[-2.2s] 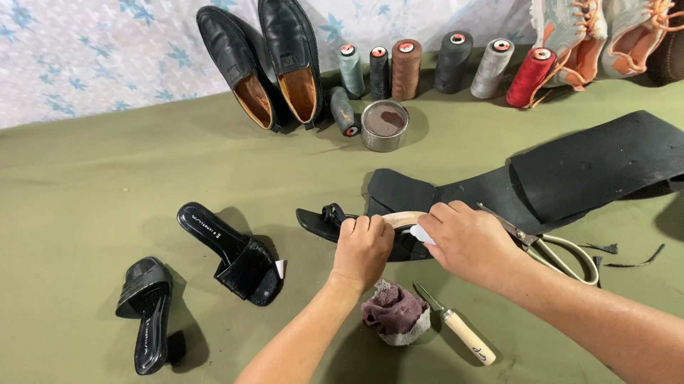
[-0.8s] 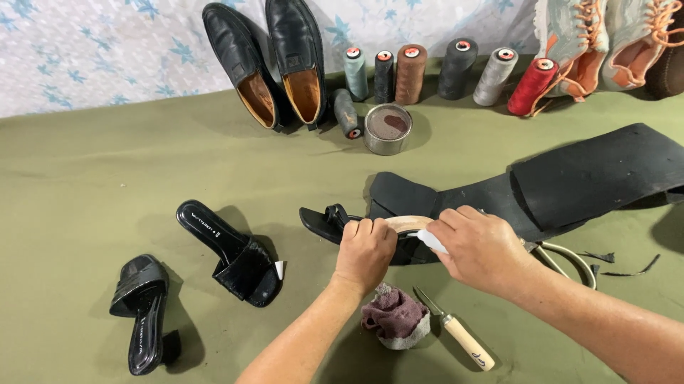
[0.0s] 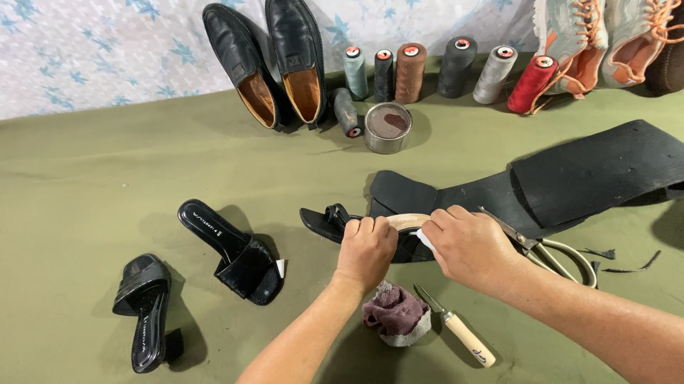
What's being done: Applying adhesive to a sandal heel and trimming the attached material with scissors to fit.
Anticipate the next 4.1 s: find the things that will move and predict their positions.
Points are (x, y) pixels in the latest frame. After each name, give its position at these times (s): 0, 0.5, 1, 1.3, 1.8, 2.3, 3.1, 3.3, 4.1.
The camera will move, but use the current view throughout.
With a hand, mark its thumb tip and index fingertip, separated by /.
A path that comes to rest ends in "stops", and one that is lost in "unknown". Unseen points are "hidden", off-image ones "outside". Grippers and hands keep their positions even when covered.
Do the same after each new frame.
small white glue bottle: (425, 238) (480, 196) (500, 132) stops
left hand: (387, 231)/(383, 234) (365, 238)/(379, 243) (355, 237)/(368, 232) (366, 231)/(373, 225) (381, 229)/(379, 222) (378, 222)/(381, 222) (377, 227)/(383, 223) (377, 226)/(381, 226) (377, 214)/(378, 227)
right hand: (437, 247)/(438, 234) (473, 198)/(477, 189) (494, 131)/(507, 119) (497, 132)/(517, 123) (464, 184)/(483, 160) (406, 220)/(399, 211) (403, 220)/(399, 215) (404, 221)/(398, 214) (284, 293)/(277, 291)

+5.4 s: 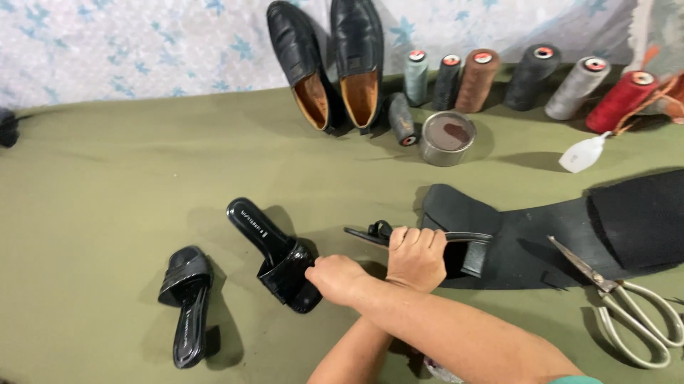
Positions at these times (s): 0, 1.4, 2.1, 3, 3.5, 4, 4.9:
black strappy heeled sandal with tan insole: (421, 239) (422, 239) (420, 239) (419, 239) (426, 238) (419, 242) (405, 244)
small white conical glue cap: hidden (656, 123) (614, 128) (608, 134) stops
left hand: (433, 245)/(437, 238) (439, 240)/(437, 242) (442, 241)/(437, 240) (441, 240)/(438, 239) (431, 236)/(440, 237) (387, 264)/(357, 240) (405, 255)/(386, 229)
right hand: (326, 278)/(320, 281) (644, 127)/(657, 124) (610, 131)/(612, 133) (598, 139)/(608, 131) (535, 208)/(548, 183) (441, 252)/(440, 232) (413, 255)/(417, 239)

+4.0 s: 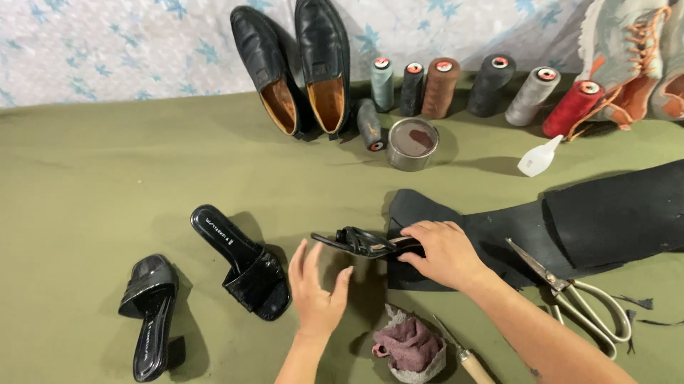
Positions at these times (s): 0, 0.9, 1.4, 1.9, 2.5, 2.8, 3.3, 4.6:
black strappy heeled sandal with tan insole: (383, 246) (367, 249) (373, 293) (403, 308) (452, 298) (448, 291) (415, 298) (396, 273)
left hand: (349, 269)/(319, 246) (364, 260)/(347, 235) (357, 306)/(350, 293) (387, 309)/(393, 299) (434, 350)/(438, 309) (437, 337)/(430, 330) (419, 325)/(402, 295) (425, 290)/(416, 296)
right hand: (403, 256)/(403, 235) (376, 259)/(379, 244) (400, 324)/(400, 272) (421, 311)/(404, 291) (515, 234)/(481, 239) (498, 228)/(462, 246) (458, 261)/(436, 261) (445, 293)/(445, 282)

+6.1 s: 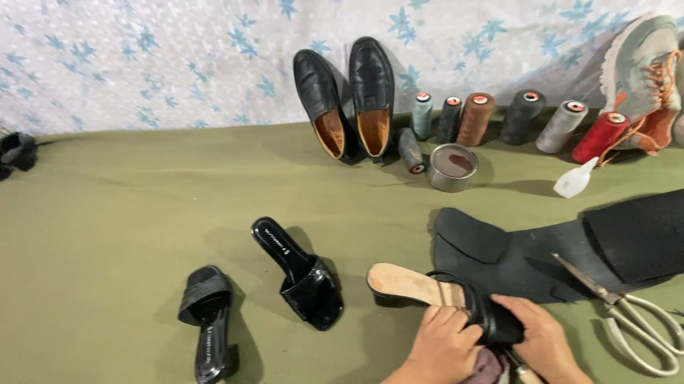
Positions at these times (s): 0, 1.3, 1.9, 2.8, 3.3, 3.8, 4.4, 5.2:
black strappy heeled sandal with tan insole: (449, 299) (442, 303) (431, 305) (440, 288) stops
small rounded piece of black sole material: (471, 236) (471, 236) (471, 236) (474, 289) (493, 312) (426, 285) (437, 273) (504, 302)
left hand: (476, 342)/(469, 339) (371, 296)/(346, 288) (378, 298)/(343, 282) (483, 273)/(486, 279) (499, 304)/(491, 299) (457, 273)/(442, 272) (482, 278)/(484, 301) (479, 278)/(489, 274)
right hand: (518, 337)/(494, 299) (502, 308)/(491, 299) (478, 238)/(482, 213) (490, 318)/(481, 306) (512, 284)/(504, 262) (501, 307)/(495, 290) (574, 321)/(568, 300) (513, 299)/(498, 292)

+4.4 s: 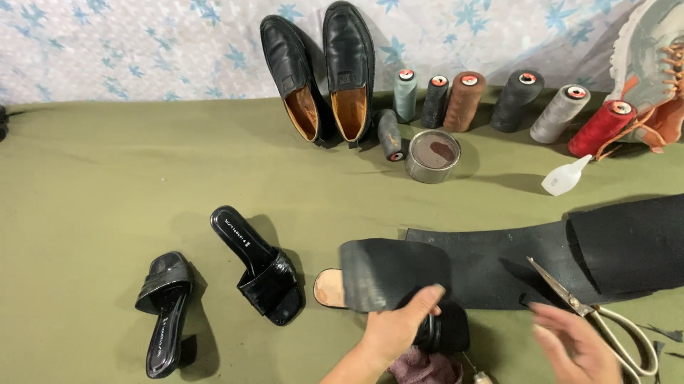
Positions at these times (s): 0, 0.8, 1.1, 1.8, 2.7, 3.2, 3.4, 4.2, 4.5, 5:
small rounded piece of black sole material: (395, 275) (459, 311) (465, 289) (454, 283) (435, 299) (437, 292) (436, 292) (455, 316) (461, 315) (471, 322)
left hand: (437, 288)/(436, 313) (429, 292)/(442, 287) (445, 315)/(449, 285) (433, 295)/(433, 297) (409, 317)/(458, 283) (457, 318)/(468, 301) (455, 318)/(467, 303) (459, 332)/(459, 300) (462, 320)/(451, 318) (463, 324)/(464, 325)
right hand: (536, 331)/(533, 307) (466, 314)/(452, 304) (477, 302)/(498, 334) (492, 314)/(482, 315) (464, 338)/(457, 314) (455, 333)/(453, 318) (459, 334)/(451, 321) (475, 333)/(465, 307) (484, 331)/(487, 313) (492, 329)/(493, 316)

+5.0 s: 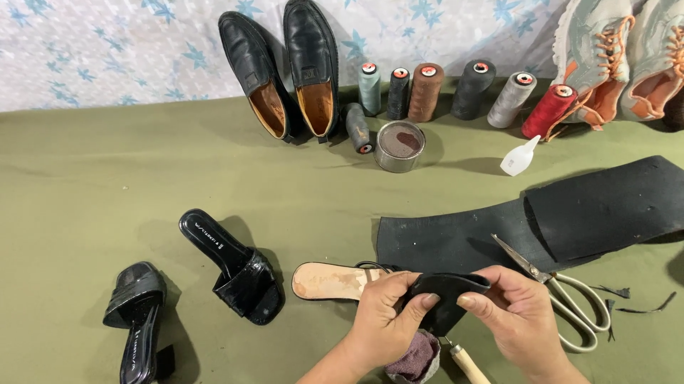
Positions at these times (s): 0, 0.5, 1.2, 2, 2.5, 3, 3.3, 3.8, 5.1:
small rounded piece of black sole material: (446, 297) (445, 301) (369, 221) (395, 233) (396, 239) (384, 234) (382, 234) (389, 241) (434, 241)
large metal scissors with pale handles: (547, 283) (547, 283) (547, 283) (505, 338) (451, 343) (449, 343) (452, 346) (446, 343) (463, 326)
left hand: (434, 293)/(436, 295) (439, 300)/(430, 313) (360, 227)/(367, 228) (380, 236)/(394, 227) (381, 241)/(393, 232) (355, 240)/(398, 234) (359, 253)/(382, 224) (366, 237)/(372, 231) (403, 250)/(403, 246)
right hand: (463, 297)/(464, 286) (465, 290)/(462, 294) (552, 319)/(566, 304) (505, 337)/(479, 338) (468, 364)/(423, 358) (446, 352)/(422, 358) (445, 350)/(424, 356) (437, 349)/(428, 347) (475, 370)/(432, 322)

